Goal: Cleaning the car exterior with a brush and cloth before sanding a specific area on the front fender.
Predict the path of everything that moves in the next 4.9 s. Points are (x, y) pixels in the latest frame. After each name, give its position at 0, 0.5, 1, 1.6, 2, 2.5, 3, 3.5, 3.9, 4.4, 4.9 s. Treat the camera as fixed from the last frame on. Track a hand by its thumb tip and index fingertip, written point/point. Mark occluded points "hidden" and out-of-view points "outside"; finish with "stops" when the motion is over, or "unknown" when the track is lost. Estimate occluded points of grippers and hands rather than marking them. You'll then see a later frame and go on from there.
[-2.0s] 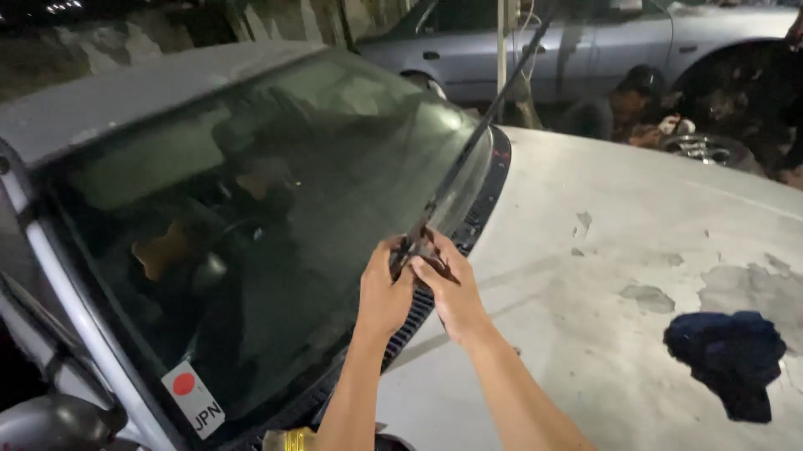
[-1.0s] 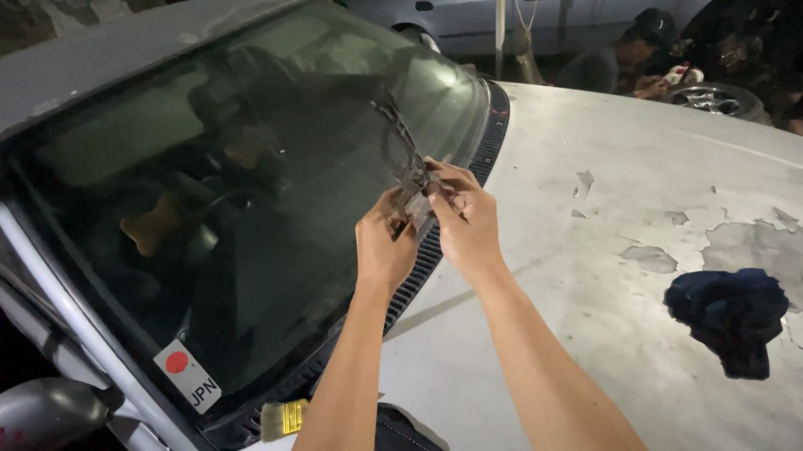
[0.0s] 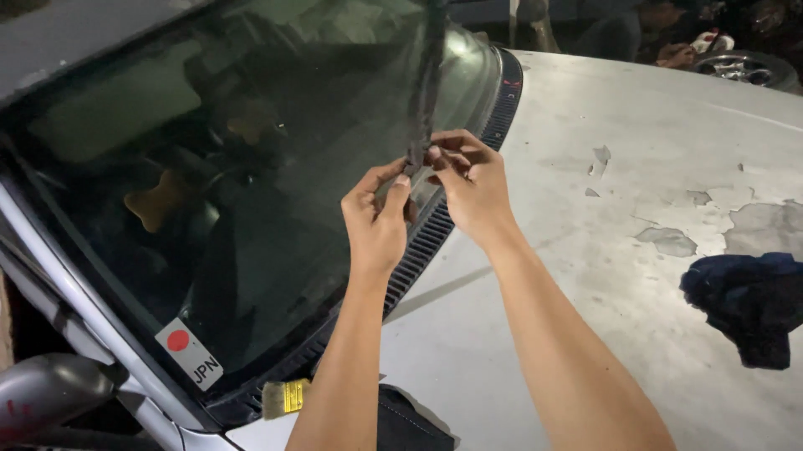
black windshield wiper arm: (424, 106) (446, 112) (468, 95) (460, 128) (447, 168) (432, 203) (420, 209) (413, 218) (413, 218) (401, 237) (396, 254)
left hand: (399, 177)/(410, 161) (392, 181)/(399, 173) (390, 196)/(402, 199) (385, 219)/(391, 213) (363, 267)/(368, 267) (360, 306)/(357, 301) (368, 304)/(359, 298) (369, 305)/(359, 300) (366, 307)/(360, 300) (363, 310)/(352, 291) (350, 427)/(342, 377)
right hand: (431, 148)/(424, 146) (410, 157)/(410, 156) (431, 153)/(441, 155) (416, 167)/(433, 171) (399, 233)/(412, 234) (374, 273)/(390, 272) (385, 262)/(392, 264) (385, 266)/(394, 267) (381, 269)/(395, 267) (377, 406)/(382, 376) (448, 427)/(445, 436)

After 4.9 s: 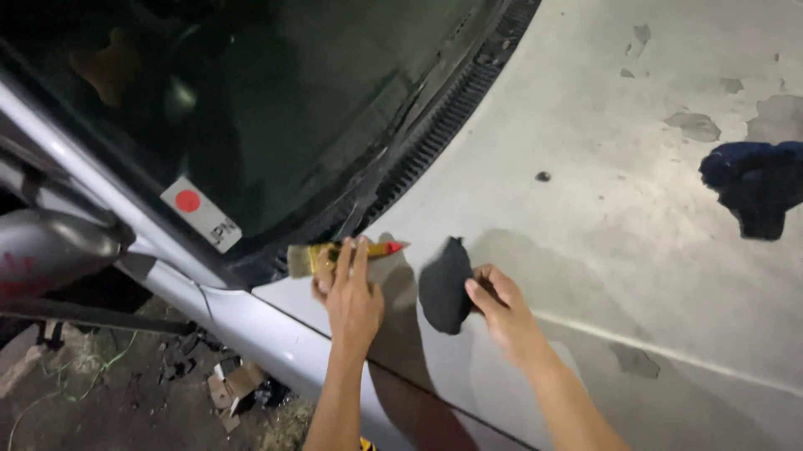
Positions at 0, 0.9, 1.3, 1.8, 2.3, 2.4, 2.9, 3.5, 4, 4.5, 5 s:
yellow paintbrush with red tip: (336, 256) (509, 319) (695, 435) outside outside outside outside outside outside outside outside
black half-round sanding pad: (445, 287) (454, 305) (662, 436) outside outside outside outside outside outside outside outside
left hand: (372, 287)/(364, 242) (457, 318)/(458, 294) (643, 443)/(640, 405) outside outside outside outside outside outside outside outside
right hand: (470, 283)/(465, 292) (490, 340)/(499, 330) (653, 421)/(639, 427) outside outside outside outside outside outside outside outside

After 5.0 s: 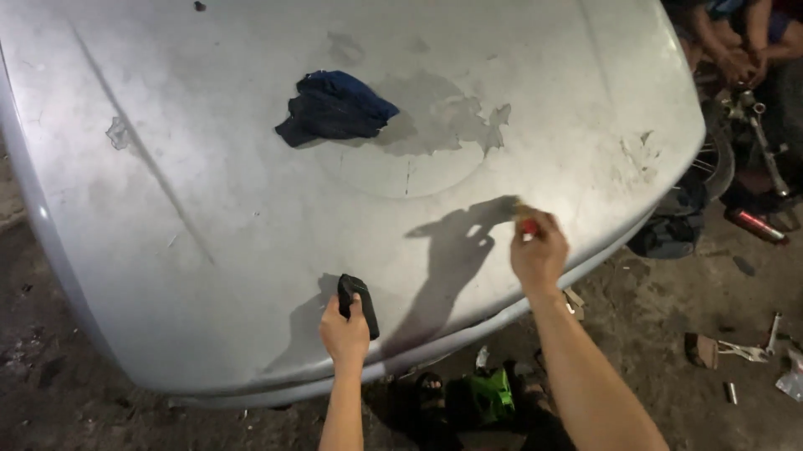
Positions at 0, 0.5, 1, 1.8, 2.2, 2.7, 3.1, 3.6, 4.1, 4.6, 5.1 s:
yellow paintbrush with red tip: (524, 219) (531, 128) (542, 115) (530, 89) stops
black half-round sanding pad: (359, 306) (355, 299) (412, 193) (481, 139) (450, 148) (492, 103) stops
dark blue cloth: (335, 109) (335, 109) (335, 109) (335, 109) (335, 109) (333, 106) (370, 159) (382, 83) (436, 30) (353, 76) (416, 105)
left hand: (355, 294)/(342, 298) (352, 297)/(343, 301) (412, 200)/(403, 199) (414, 201)/(385, 195) (419, 199)/(388, 191) (426, 197)/(391, 186) (423, 204)/(384, 187) (430, 207)/(386, 191) (433, 207)/(384, 194) (431, 210)/(384, 194) (438, 199)/(382, 190)
right hand: (525, 225)/(521, 218) (526, 127)/(525, 118) (537, 121)/(537, 108) (464, 191)/(449, 159) (445, 191)/(432, 163) (379, 156)/(361, 113) (404, 193)/(397, 166) (385, 128)/(378, 100) (413, 45)/(421, 34) (376, 86)/(372, 70) (425, 132)/(412, 109)

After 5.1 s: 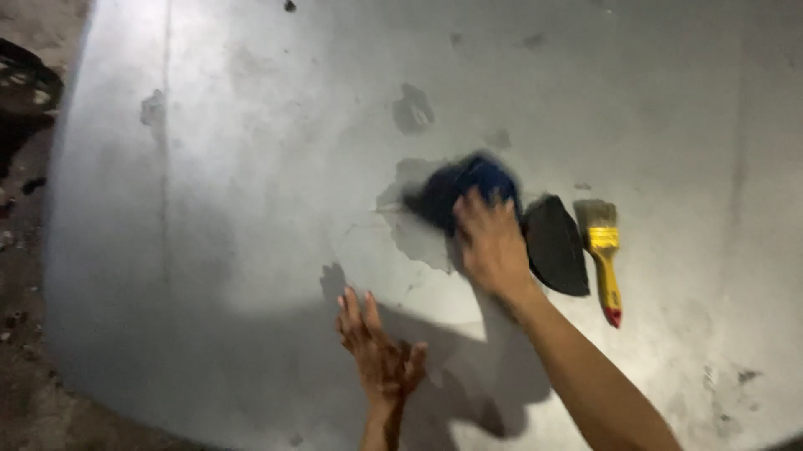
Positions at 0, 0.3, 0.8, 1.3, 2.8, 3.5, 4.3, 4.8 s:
dark blue cloth: (467, 194) (445, 307) (550, 306) (695, 372) (489, 345) (557, 274) (400, 269) (382, 230)
left hand: (424, 340)/(368, 294) (414, 345)/(358, 295) (422, 346)/(368, 290) (428, 342)/(374, 289) (416, 334)/(381, 287) (479, 436)/(505, 417) (440, 368)/(382, 319) (450, 368)/(390, 317)
right hand: (460, 233)/(456, 203) (450, 365)/(435, 327) (522, 335)/(539, 302) (670, 409)/(694, 384) (471, 410)/(479, 369) (551, 298)/(541, 280) (404, 309)/(380, 279) (381, 256)/(367, 233)

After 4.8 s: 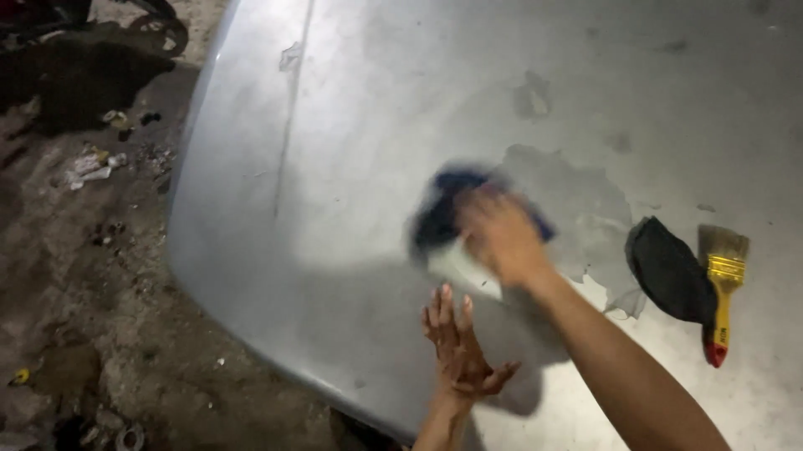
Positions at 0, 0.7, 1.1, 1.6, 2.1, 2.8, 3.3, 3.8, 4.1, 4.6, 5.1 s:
dark blue cloth: (470, 215) (524, 367) (424, 370) (340, 299) (316, 283) (196, 195) (221, 178) (218, 102) (250, 22) outside outside
left hand: (518, 361)/(467, 297) (503, 360)/(461, 292) (419, 399)/(392, 331) (264, 389)/(261, 330) (192, 351)/(234, 295) (165, 221)/(192, 185) (81, 160)/(142, 144) (122, 88)/(175, 74) (158, 20)/outside outside outside
right hand: (466, 238)/(458, 213) (514, 414)/(503, 381) (403, 412)/(388, 380) (319, 329)/(314, 295) (283, 296)/(296, 267) (167, 231)/(161, 193) (196, 184)/(208, 158) (209, 102)/(220, 80) (232, 28)/(249, 2) outside outside

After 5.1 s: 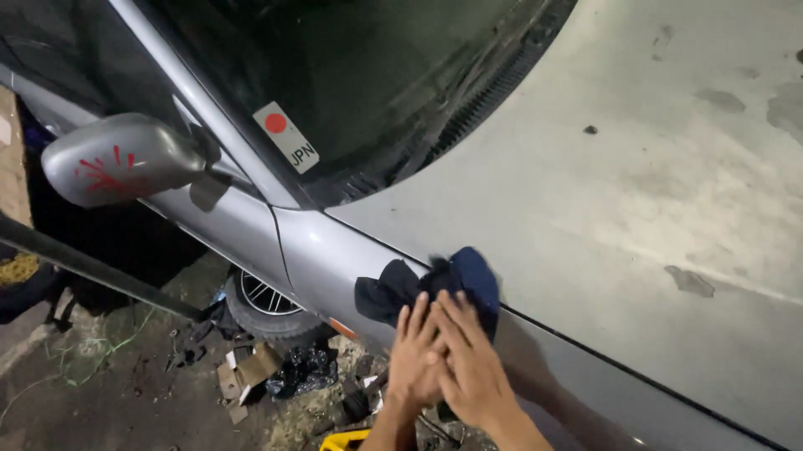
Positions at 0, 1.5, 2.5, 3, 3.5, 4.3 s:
dark blue cloth: (429, 293) outside outside outside outside outside
left hand: (454, 333)/(453, 291) (638, 449)/(650, 426) outside outside outside outside
right hand: (431, 345)/(438, 299) outside outside outside outside outside

